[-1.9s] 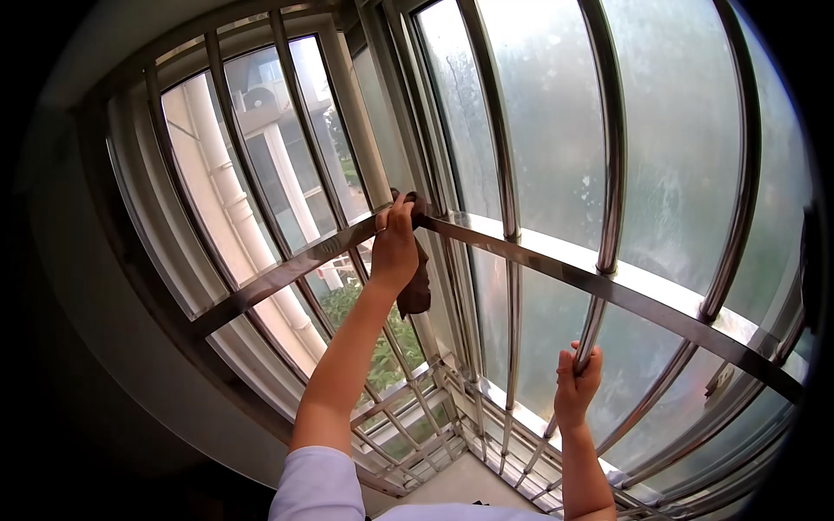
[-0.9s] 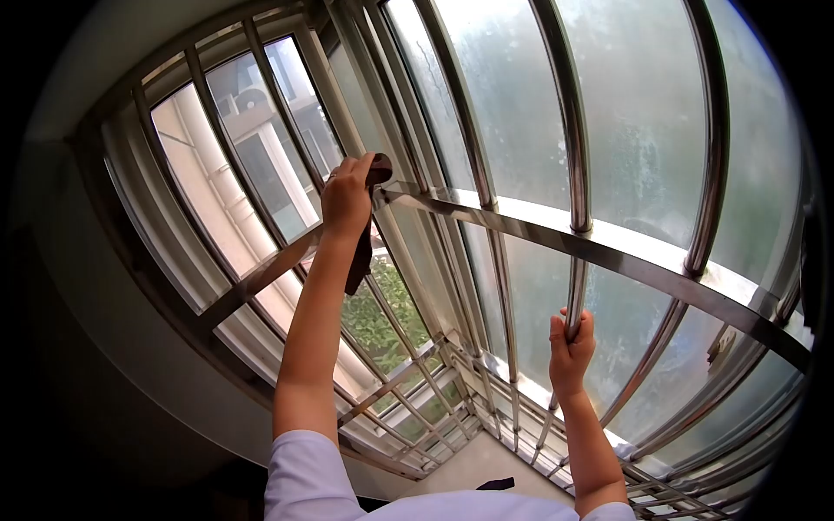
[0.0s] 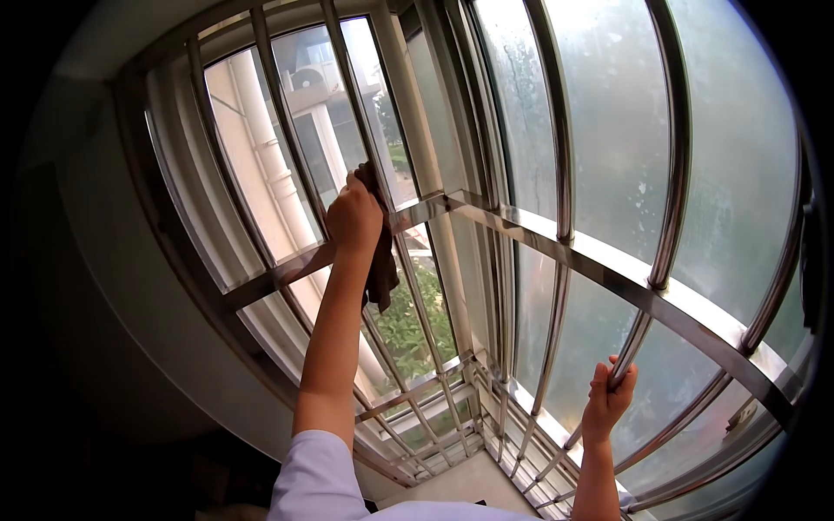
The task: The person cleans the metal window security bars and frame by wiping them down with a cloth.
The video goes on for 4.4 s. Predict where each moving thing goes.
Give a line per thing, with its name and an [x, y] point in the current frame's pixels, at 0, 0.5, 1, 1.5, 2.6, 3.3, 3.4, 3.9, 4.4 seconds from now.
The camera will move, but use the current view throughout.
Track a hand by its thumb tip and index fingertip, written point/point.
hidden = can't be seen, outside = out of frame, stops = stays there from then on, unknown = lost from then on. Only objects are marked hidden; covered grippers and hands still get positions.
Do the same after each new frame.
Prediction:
dark brown cleaning cloth: [382, 241] [383, 240] [386, 243] [397, 268] [312, 284] [243, 294] [251, 333] [261, 322] [261, 294]
left hand: [363, 193]/[354, 181] [372, 188]/[383, 190] [373, 196]/[378, 194] [392, 255]/[399, 248] [308, 306]/[299, 305] [319, 310]/[311, 305] [328, 314]/[313, 307] [314, 313]/[304, 303] [320, 310]/[306, 301]
right hand: [602, 364]/[609, 362] [602, 365]/[610, 362] [602, 364]/[610, 359] [603, 366]/[611, 361] [283, 258]/[290, 257] [240, 290]/[225, 273] [226, 299]/[216, 288] [230, 288]/[236, 285] [274, 281]/[247, 267]

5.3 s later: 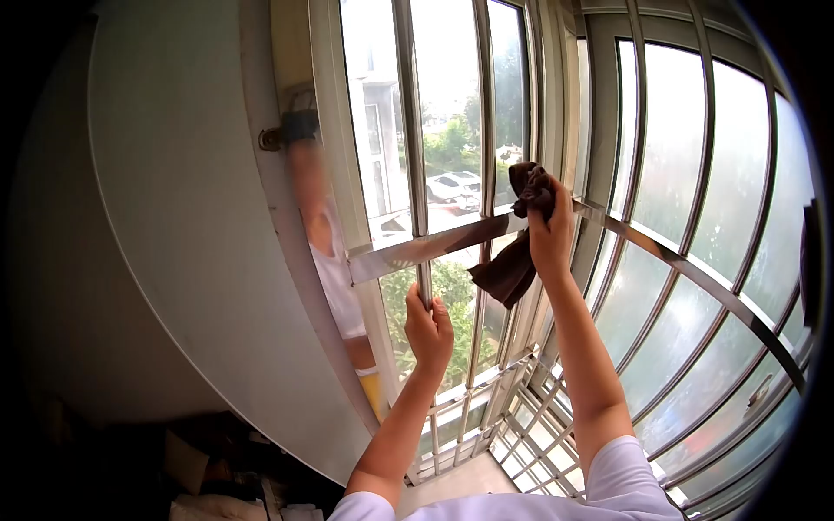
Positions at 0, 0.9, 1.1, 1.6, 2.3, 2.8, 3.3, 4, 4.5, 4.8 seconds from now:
dark brown cleaning cloth: [520, 234] [508, 256] [512, 258] [495, 253] [405, 2] outside outside outside outside [572, 31]
left hand: [435, 299]/[420, 283] [436, 297]/[417, 284] [452, 321]/[425, 296] [481, 260]/[489, 239] [420, 24]/outside outside outside outside [590, 2]/outside outside
right hand: [535, 207]/[537, 179] [473, 192]/[492, 182] [505, 220]/[510, 196] [521, 234]/[514, 222] [495, 196]/[497, 195] [493, 199]/[499, 197] [495, 199]/[499, 198] [643, 279]/[649, 264] [674, 294]/[676, 278] [664, 293]/[664, 275]

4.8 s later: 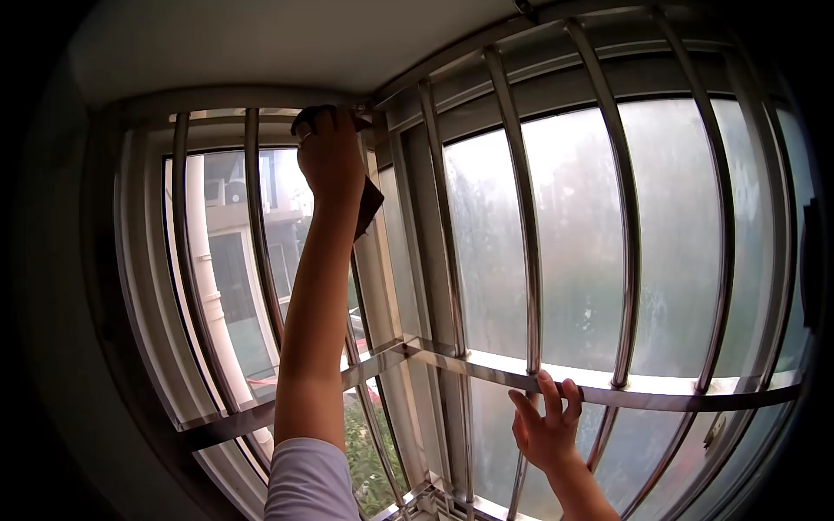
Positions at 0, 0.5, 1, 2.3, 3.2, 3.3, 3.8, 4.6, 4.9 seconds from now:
dark brown cleaning cloth: [356, 169] [364, 205] [338, 156] [344, 161] [343, 244] [343, 254] [349, 258] [354, 270] [354, 270]
left hand: [345, 133]/[338, 113] [364, 144]/[356, 133] [336, 109]/[324, 101] [346, 107]/[335, 98] [323, 183]/[315, 176] [321, 200]/[317, 188] [326, 214]/[326, 205] [327, 234]/[326, 224] [328, 234]/[325, 223]
right hand: [527, 413]/[518, 398] [527, 415]/[518, 406] [485, 449]/[471, 437] [357, 123]/[362, 122] [372, 137]/[358, 105] [369, 138]/[354, 107] [368, 139]/[357, 110] [370, 123]/[374, 115] [369, 118]/[369, 115]

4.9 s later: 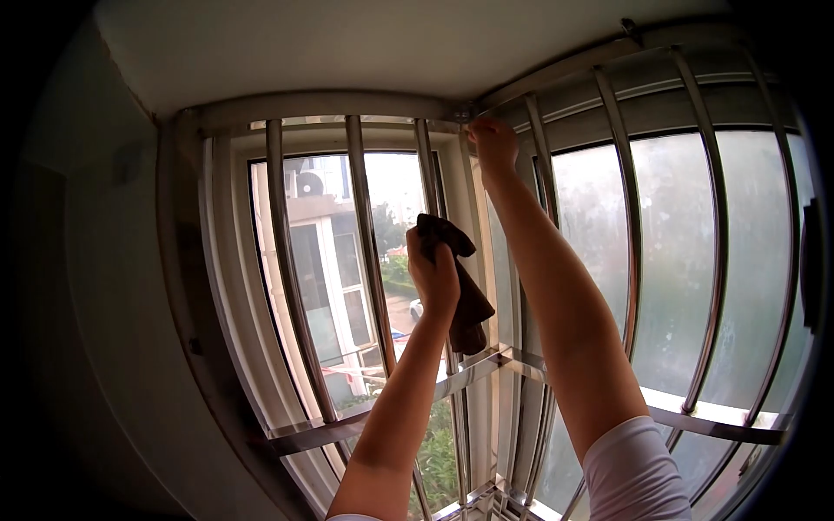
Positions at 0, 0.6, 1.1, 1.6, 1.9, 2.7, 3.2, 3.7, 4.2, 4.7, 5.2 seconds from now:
right hand: [470, 123]/[469, 120] [448, 148]/[443, 121] [464, 144]/[470, 113] [468, 141]/[468, 108] [482, 158]/[472, 112] [483, 156]/[472, 106] [480, 159]/[477, 109] [486, 159]/[473, 114] [482, 150]/[485, 108] [461, 146]/[459, 114] [479, 163]/[483, 114]

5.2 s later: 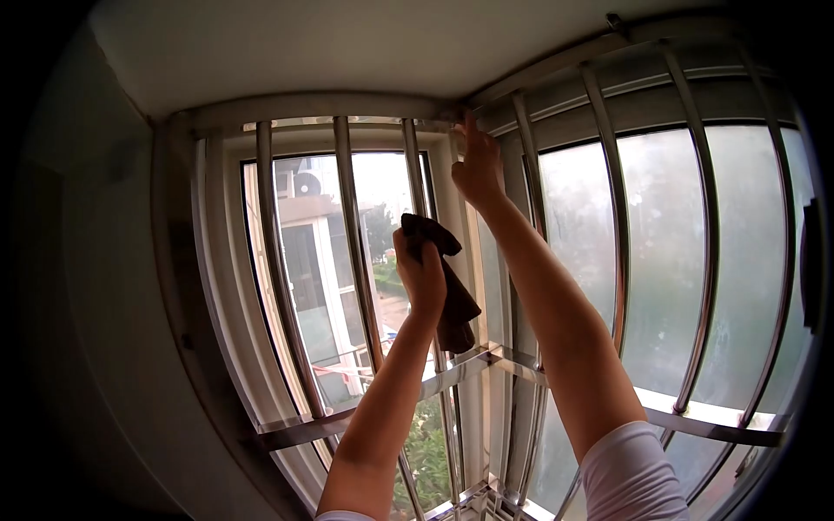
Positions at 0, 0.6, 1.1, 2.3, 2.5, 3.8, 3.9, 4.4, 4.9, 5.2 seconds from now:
dark brown cleaning cloth: [450, 283] [450, 282] [450, 279] [449, 282] [452, 282] [375, 322] [340, 319] [377, 352] [380, 377] [363, 363]
left hand: [424, 243]/[418, 230] [424, 242]/[419, 230] [419, 244]/[410, 231] [423, 241]/[420, 230] [424, 239]/[419, 230] [314, 262]/[327, 249] [310, 265]/[345, 265] [356, 299]/[353, 290] [351, 344]/[358, 322] [342, 337]/[332, 297]
right hand: [466, 162]/[470, 113] [466, 164]/[459, 123] [470, 162]/[458, 131] [464, 167]/[470, 127] [463, 192]/[468, 179] [526, 239]/[529, 232] [527, 239]/[529, 232] [492, 336]/[501, 308] outside outside

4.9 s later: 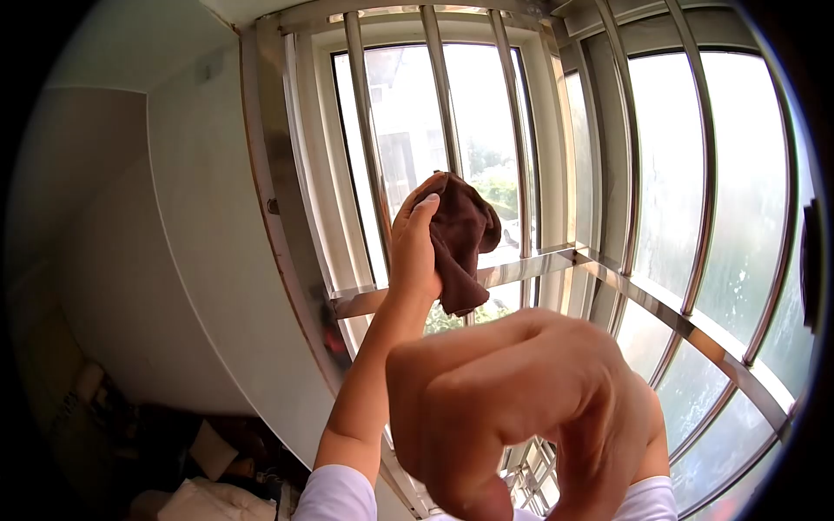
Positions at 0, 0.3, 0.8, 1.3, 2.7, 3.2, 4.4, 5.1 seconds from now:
dark brown cleaning cloth: [460, 237] [444, 216] [419, 102] [355, 67] [396, 95] [502, 78] [539, 118] [541, 174]
left hand: [435, 198]/[444, 180] [425, 183]/[420, 152] [405, 59]/[380, 41] [372, 37]/[348, 19] [419, 64]/[414, 33] [480, 48]/[472, 27] [551, 84]/[557, 77] [535, 135]/[539, 135]
right hand: outside/[517, 492] outside/[548, 501] [582, 184]/[608, 142] [581, 187]/[587, 169] [576, 196]/[588, 170] stops

